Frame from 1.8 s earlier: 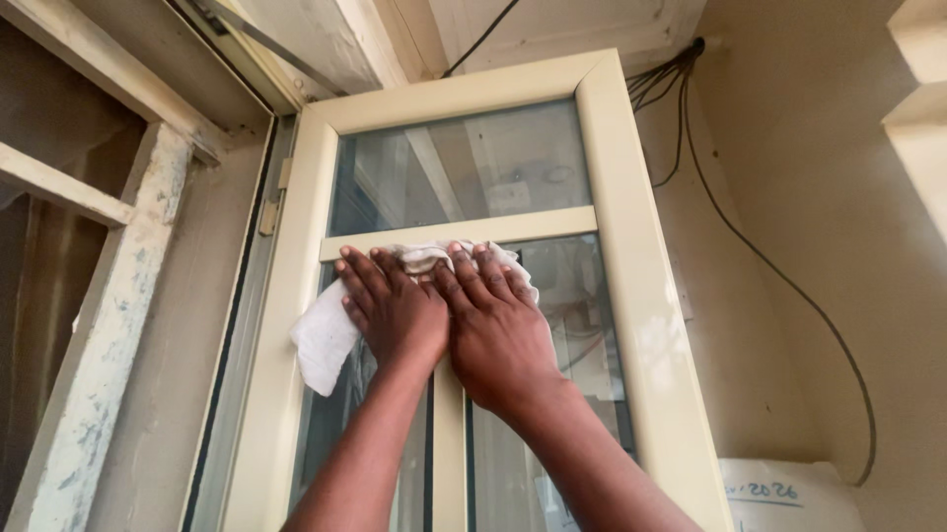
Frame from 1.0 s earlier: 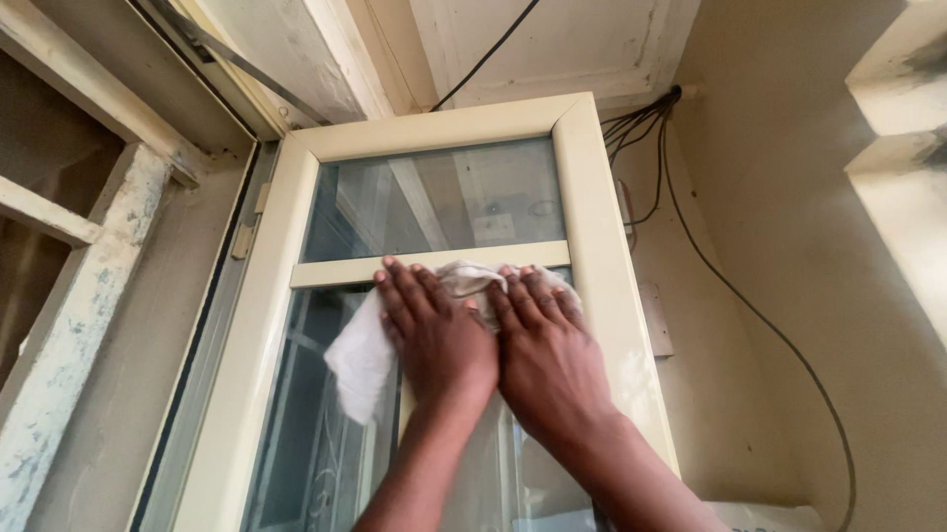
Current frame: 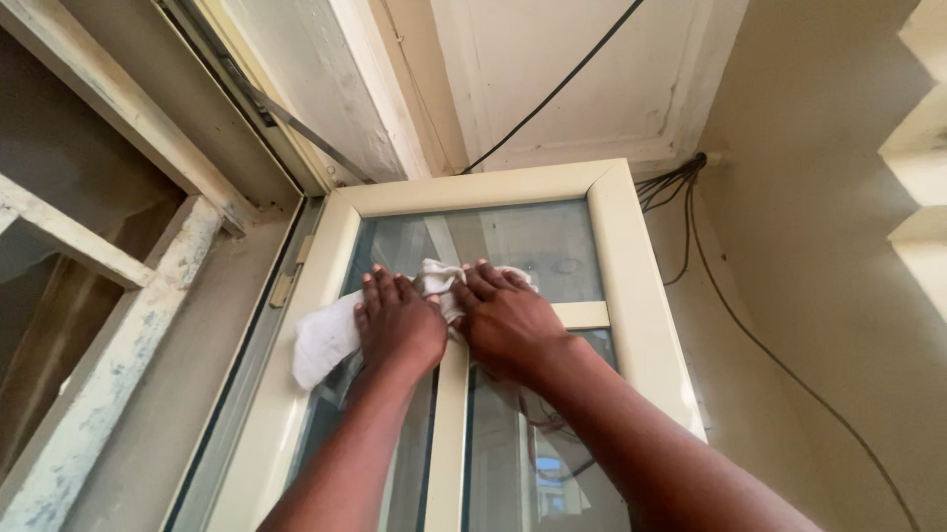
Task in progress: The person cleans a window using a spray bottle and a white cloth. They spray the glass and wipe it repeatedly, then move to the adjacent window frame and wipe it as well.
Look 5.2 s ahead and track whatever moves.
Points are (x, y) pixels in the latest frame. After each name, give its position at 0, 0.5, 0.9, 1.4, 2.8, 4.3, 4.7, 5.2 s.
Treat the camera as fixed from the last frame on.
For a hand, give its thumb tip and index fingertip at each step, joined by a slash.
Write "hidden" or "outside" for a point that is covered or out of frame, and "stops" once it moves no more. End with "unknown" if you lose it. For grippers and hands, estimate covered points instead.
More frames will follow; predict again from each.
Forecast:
white cloth: (422, 299) (505, 268) (362, 281) (421, 266) (399, 275) (381, 361) (406, 288) (330, 291)
left hand: (436, 294)/(397, 268) (508, 279)/(484, 240) (367, 283)/(352, 252) (440, 269)/(404, 241) (424, 286)/(425, 249) (353, 358)/(364, 349) (370, 291)/(393, 281) (306, 297)/(316, 286)
right hand: (458, 321)/(460, 282) (531, 290)/(543, 250) (398, 308)/(404, 267) (457, 273)/(454, 235) (454, 296)/(464, 295) (414, 366)/(377, 369) (443, 307)/(446, 301) (344, 300)/(338, 287)

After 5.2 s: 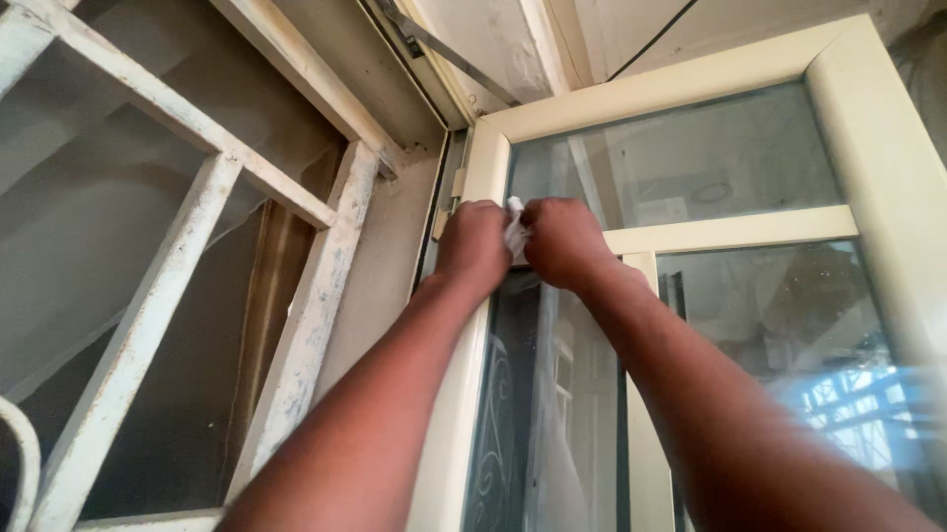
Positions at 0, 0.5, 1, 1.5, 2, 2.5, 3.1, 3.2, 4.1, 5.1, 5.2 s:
white cloth: (515, 233) (492, 298) (556, 331) (542, 420) (582, 321) (560, 436) (571, 321) (574, 311) (587, 346) (734, 434) (685, 435)
left hand: (492, 240)/(502, 230) (479, 315)/(490, 293) (533, 381)/(550, 340) (508, 468)/(542, 438) (556, 344)/(577, 326) (530, 476)/(545, 455) (532, 334)/(556, 317) (538, 318)/(559, 295) (558, 369)/(578, 352) (698, 470)/(737, 450) (666, 452)/(703, 438)
right hand: (530, 243)/(522, 230) (513, 291)/(495, 279) (584, 372)/(571, 326) (576, 475)/(570, 459) (622, 333)/(604, 322) outside/(592, 495) (632, 353)/(606, 340) (621, 341)/(602, 324) (646, 382)/(617, 376) (769, 493)/(760, 441) (742, 500)/(722, 455)

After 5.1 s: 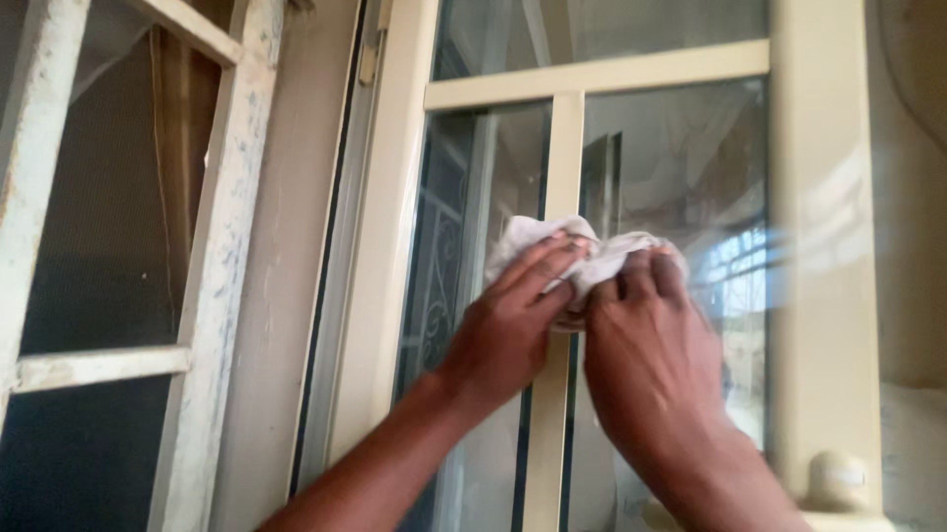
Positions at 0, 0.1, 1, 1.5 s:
white cloth: (584, 263) (538, 269) (458, 453) (413, 531)
left hand: (545, 302)/(584, 278) (517, 288)/(555, 270) (432, 473)/(453, 438) outside/(404, 519)
right hand: (607, 318)/(609, 270) (582, 326)/(572, 287) (480, 531)/(461, 476) outside

